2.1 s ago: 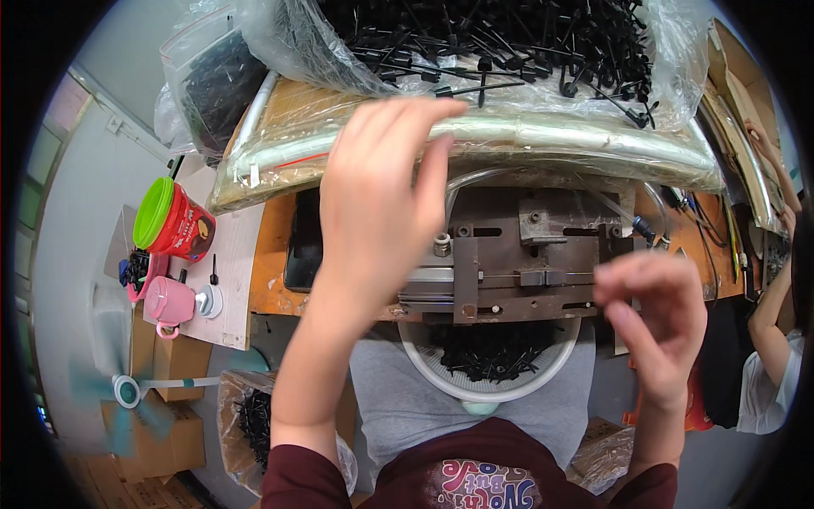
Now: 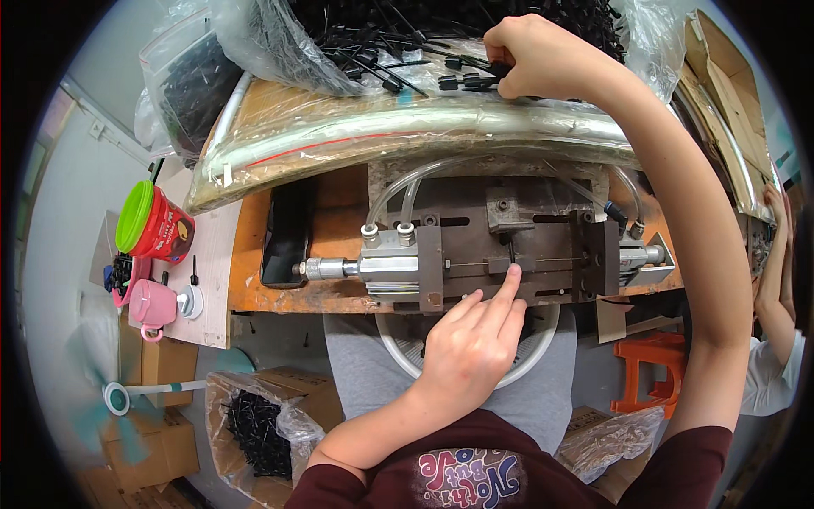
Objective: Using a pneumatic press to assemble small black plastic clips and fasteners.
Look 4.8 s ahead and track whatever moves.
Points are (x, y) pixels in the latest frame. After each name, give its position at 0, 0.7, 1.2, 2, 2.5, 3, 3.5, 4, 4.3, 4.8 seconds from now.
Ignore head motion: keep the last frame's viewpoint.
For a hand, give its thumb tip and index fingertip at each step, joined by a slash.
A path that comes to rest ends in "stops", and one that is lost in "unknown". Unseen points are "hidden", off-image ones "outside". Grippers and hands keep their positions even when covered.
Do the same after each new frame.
bunch of black plastic fasteners: (481, 74) (587, 25) (539, 304) (616, 318) (577, 315) (605, 323) (578, 323) (587, 326) (587, 332) hidden
black plastic stem fastener: hidden hidden hidden (510, 252) (509, 308) hidden hidden hidden hidden hidden
black plastic stem fastener: hidden hidden hidden hidden (553, 351) (510, 253) (511, 272) hidden hidden hidden
left hand: (515, 326)/(515, 307) (516, 323)/(518, 300) (520, 350)/(532, 315) (505, 326)/(511, 303) (540, 396)/(546, 359) (510, 325)/(512, 302) (529, 387)/(551, 361) (511, 326)/(514, 301) (515, 332)/(520, 304) (513, 363)/(529, 335)
right hand: (513, 84)/(508, 63) (580, 27)/(581, 26) (534, 318)/(530, 283) (592, 320)/(612, 313) (563, 321)/(569, 301) (590, 324)/(612, 311) (550, 334)/(564, 330) (598, 324)/(603, 307) (606, 318)/(604, 307) (599, 319)/(598, 298)

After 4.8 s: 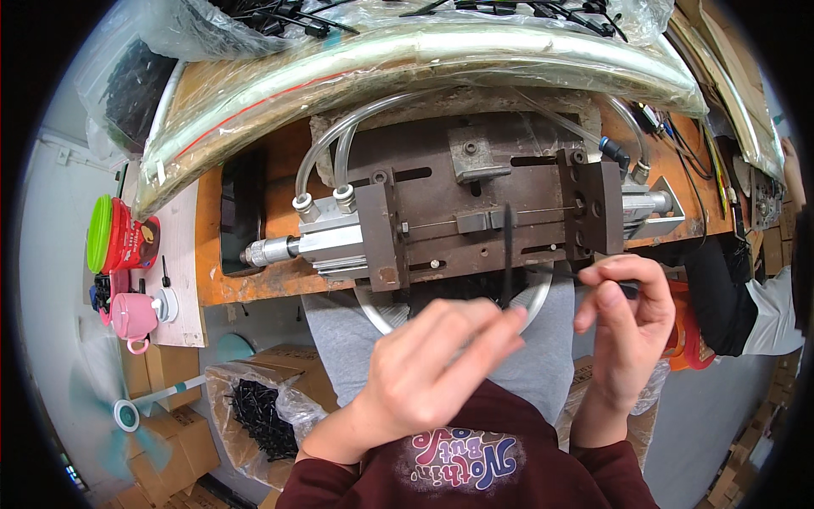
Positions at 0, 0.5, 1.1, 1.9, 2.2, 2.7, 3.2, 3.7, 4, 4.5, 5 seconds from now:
black plastic stem fastener: (507, 255) (488, 211) (489, 219) hidden hidden hidden hidden hidden hidden hidden hidden
black plastic stem fastener: hidden (637, 284) (486, 328) (491, 208) (501, 211) hidden hidden hidden hidden hidden hidden
bunch of black plastic fasteners: hidden hidden hidden hidden hidden hidden hidden (421, 0) (411, 7) outside outside
left hand: (501, 343)/(517, 313) (497, 294)/(497, 266) (497, 375)/(488, 340) unknown
right hand: (603, 290)/(600, 263) (652, 319)/(644, 250) (513, 305)/(513, 283) (500, 288)/(500, 274) (511, 293)/(511, 278) (452, 363)/(445, 352) (453, 342)/(451, 318) (474, 5)/outside (465, 14)/(452, 1) (455, 1)/outside outside

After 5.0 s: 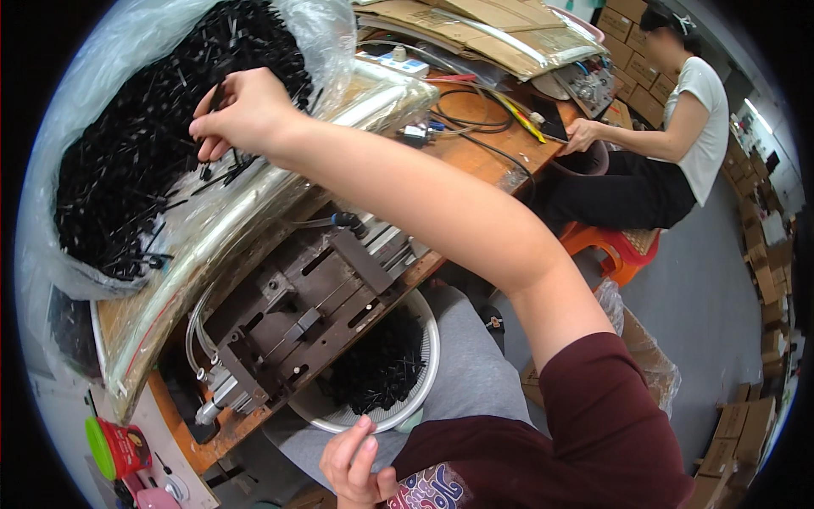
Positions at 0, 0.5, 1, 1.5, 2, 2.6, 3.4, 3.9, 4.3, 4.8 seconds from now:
bunch of black plastic fasteners: (214, 121) (267, 322) (364, 294) (384, 303) (370, 321) (402, 296) (303, 317) (292, 324) (291, 323) hidden
black plastic stem fastener: hidden hidden (292, 346) (298, 320) (307, 341) hidden hidden hidden hidden hidden
black plastic stem fastener: hidden hidden hidden hidden hidden hidden hidden hidden (219, 186) (197, 225)
left hand: (382, 464)/(353, 434) (288, 409)/(264, 385) (339, 395)/(317, 375) (347, 367)/(331, 350) (379, 400)/(368, 377) (348, 366)/(331, 349) (207, 211)/(202, 189) (242, 174)/(238, 168) (214, 202)/(219, 181) (203, 266)/(194, 238)
right hand: (192, 132)/(200, 126) (253, 368)/(251, 352) (337, 323)/(322, 306) (372, 311)/(361, 308) (364, 332)/(354, 323) (446, 279)/(370, 276) (353, 369)/(340, 357) (339, 368)/(332, 357) (334, 367)/(332, 355) (370, 425)/(360, 408)

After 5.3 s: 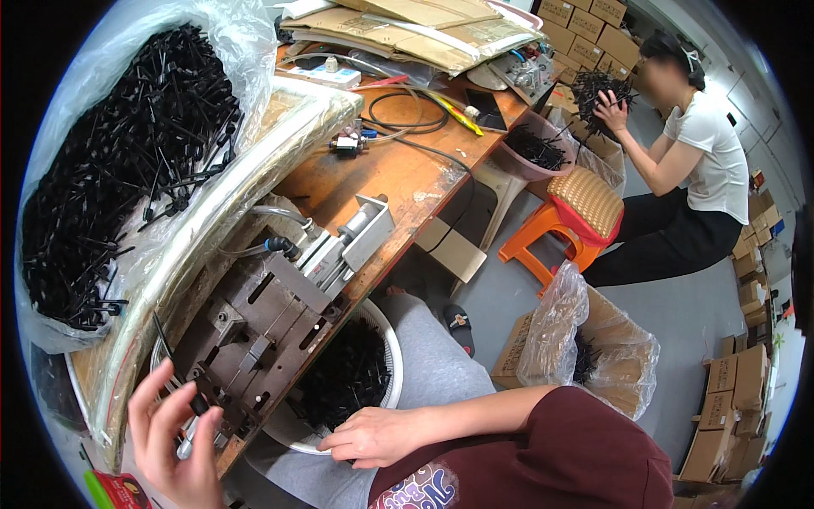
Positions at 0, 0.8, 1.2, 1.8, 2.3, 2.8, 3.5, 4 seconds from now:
black plastic stem fastener: (175, 363) (241, 426) (262, 395) (264, 340) (259, 336) (260, 333) hidden hidden
bunch of black plastic fasteners: hidden hidden hidden (177, 202) (179, 199) (163, 175) (261, 336) (316, 334)
black plastic stem fastener: hidden hidden hidden hidden hidden hidden (265, 371) (267, 344)
left hand: (203, 413)/(185, 384) (275, 443)/(254, 427) (305, 432)/(282, 415) (313, 388)/(295, 376) (310, 385)/(292, 371) (310, 383)/(293, 372) (302, 413)/(265, 395) (317, 389)/(295, 380)
right hand: (360, 466)/(341, 455) (324, 424)/(320, 409) (205, 253)/(197, 241) (178, 200)/(189, 172) (177, 217)/(184, 190) (176, 187)/(182, 160) (239, 316)/(240, 323) (299, 306)/(302, 323)

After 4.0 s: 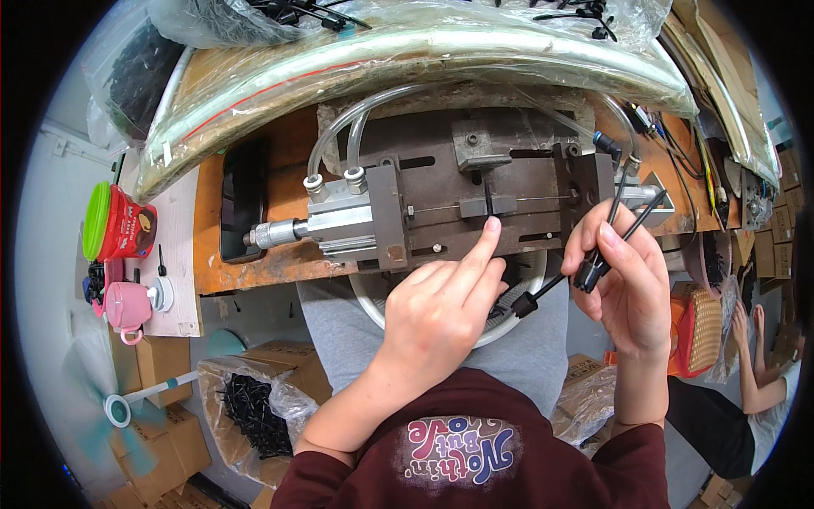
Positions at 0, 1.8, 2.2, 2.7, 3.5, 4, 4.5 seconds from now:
bunch of black plastic fasteners: (595, 257) (572, 280) (617, 270) (590, 232) (498, 255) (501, 255) (471, 208)
black plastic stem fastener: hidden (517, 276) (487, 196) (490, 219) hidden hidden hidden
left hand: (495, 289)/(491, 265) (527, 347)/(539, 318) (494, 281)/(495, 257) (533, 329)/(556, 289) (486, 330)/(496, 304) (493, 324)/(500, 301) (483, 292)/(483, 269)
right hand: (609, 221)/(587, 233) (566, 262)/(546, 283) (639, 256)/(599, 292) (560, 254)/(566, 255) (271, 30)/outside outside outside

